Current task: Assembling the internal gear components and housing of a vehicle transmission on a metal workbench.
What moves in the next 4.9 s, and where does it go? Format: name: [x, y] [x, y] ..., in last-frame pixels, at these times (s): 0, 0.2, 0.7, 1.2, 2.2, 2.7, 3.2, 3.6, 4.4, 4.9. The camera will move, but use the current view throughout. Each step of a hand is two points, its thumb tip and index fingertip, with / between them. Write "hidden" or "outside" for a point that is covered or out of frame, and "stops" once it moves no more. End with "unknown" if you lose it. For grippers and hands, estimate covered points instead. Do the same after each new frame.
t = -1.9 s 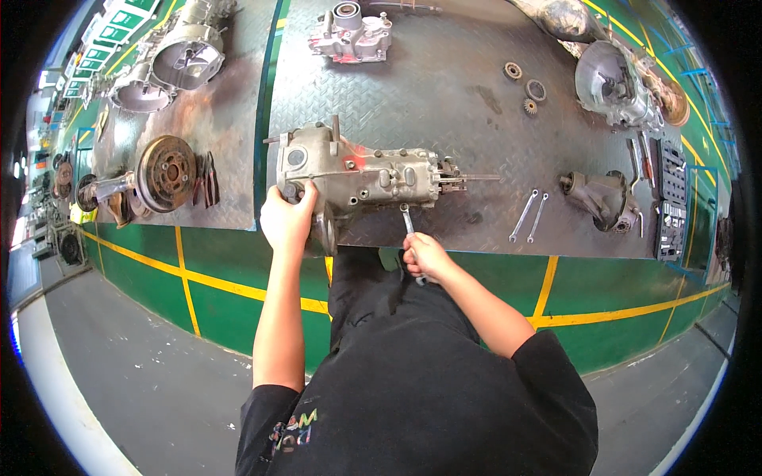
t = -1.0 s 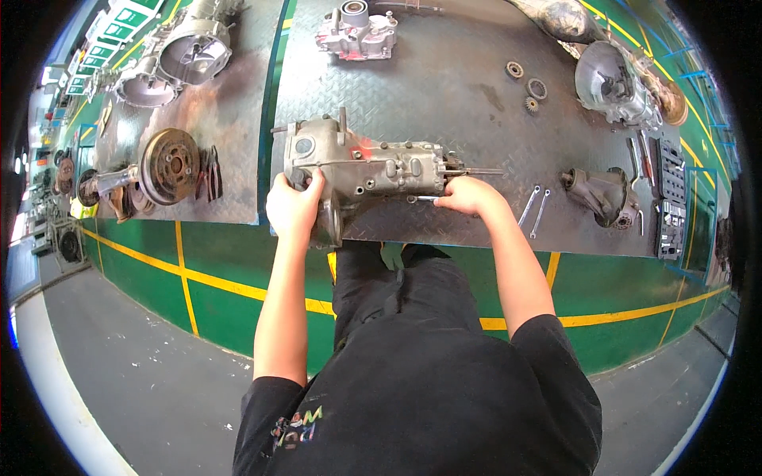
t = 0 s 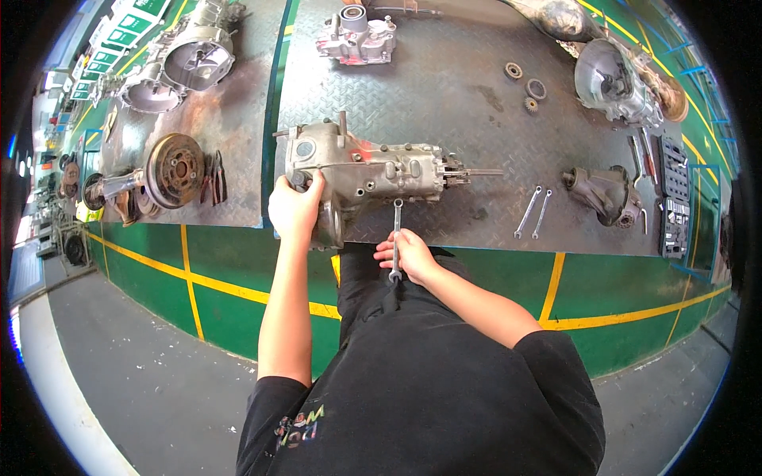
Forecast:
large silver combination wrench: [396, 242] [403, 238] [409, 239] [448, 209] [397, 235] [460, 207] [459, 221] [455, 223] [449, 225] [455, 231]
right hand: [397, 231]/[388, 238] [404, 227]/[395, 234] [410, 224]/[403, 236] [439, 208]/[454, 212] [396, 228]/[390, 235] [456, 209]/[464, 212] [457, 218]/[454, 226] [451, 221]/[452, 235] [443, 215]/[444, 234] [442, 229]/[452, 240]

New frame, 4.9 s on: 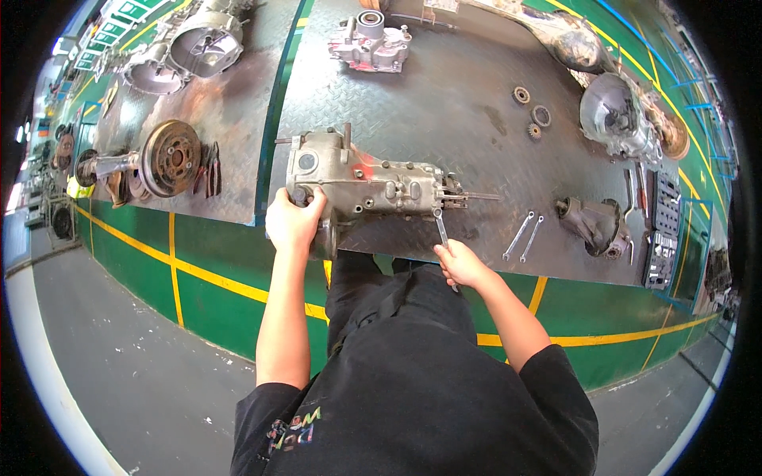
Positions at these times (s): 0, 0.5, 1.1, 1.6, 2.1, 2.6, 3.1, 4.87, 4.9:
large silver combination wrench: [446, 250] [488, 187] [441, 245] [485, 195] [423, 259] [329, 283] [312, 270] stops
grey transmission housing with red mark: [363, 189] [364, 184] [363, 178] [369, 181] [351, 177] [350, 182] [344, 189] [353, 183] [356, 181]
left hand: [319, 189]/[295, 202] [320, 180]/[294, 193] [321, 174]/[296, 189] [336, 174]/[310, 181] [327, 174]/[298, 133] [344, 184]/[344, 171] [342, 185]/[344, 176] [333, 235]/[330, 210] [336, 251]/[339, 227]
right hand: [434, 247]/[442, 259] [481, 199]/[497, 198] [438, 233]/[433, 248] [478, 203]/[490, 198] [416, 262]/[417, 261] [325, 279]/[326, 282] [317, 259]/[308, 265] [309, 254]/[301, 255] [306, 254]/[299, 255]

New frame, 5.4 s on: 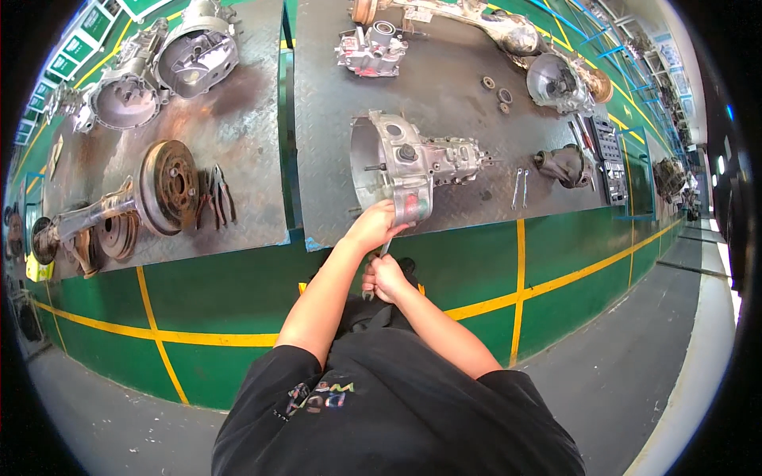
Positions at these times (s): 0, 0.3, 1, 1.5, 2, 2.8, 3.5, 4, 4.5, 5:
large silver combination wrench: [380, 261] [392, 262] [424, 226] [382, 267] [376, 270] [384, 275] [415, 244] [414, 228] [484, 149] [480, 146]
grey transmission housing with red mark: [417, 163] [411, 161] [412, 158] [436, 158] [425, 159] [420, 155] [425, 155] [430, 153] [423, 151] [422, 152]
left hand: [406, 227]/[412, 213] [409, 232]/[406, 222] [395, 227]/[396, 211] [422, 154]/[408, 127] [417, 162]/[408, 142] [431, 169]/[422, 146] [418, 163]/[408, 139] [403, 158]/[390, 136] [392, 157]/[363, 139] [393, 158]/[360, 142]
right hand: [369, 262]/[371, 259] [380, 262]/[383, 260] [422, 232]/[427, 227] [379, 261]/[373, 271] [376, 259]/[365, 266] [388, 261]/[378, 272] [406, 246]/[412, 252] [411, 233]/[419, 229] [482, 144]/[486, 160] [476, 142]/[486, 157]

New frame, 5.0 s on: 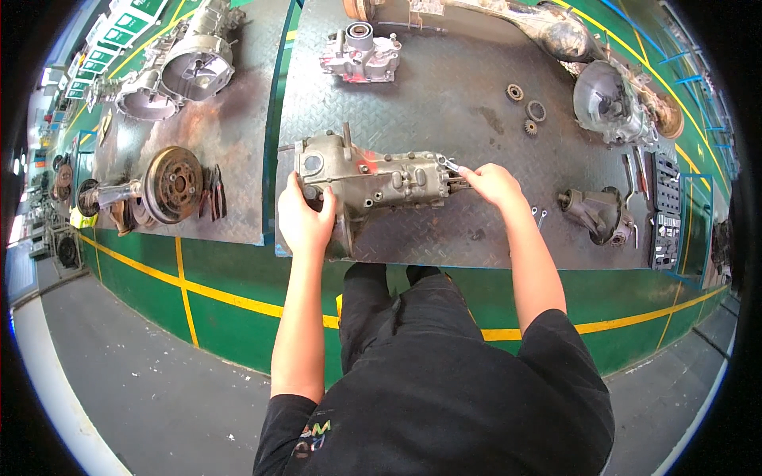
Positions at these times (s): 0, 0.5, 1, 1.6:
large silver combination wrench: [470, 175] [475, 174] [474, 172] [481, 217]
left hand: [328, 190]/[292, 172] [329, 189]/[300, 198] [328, 198]/[300, 204] [321, 176]/[293, 179]
right hand: [461, 170]/[478, 189] [464, 178]/[480, 181] [478, 185]/[482, 183] [479, 218]/[478, 210]

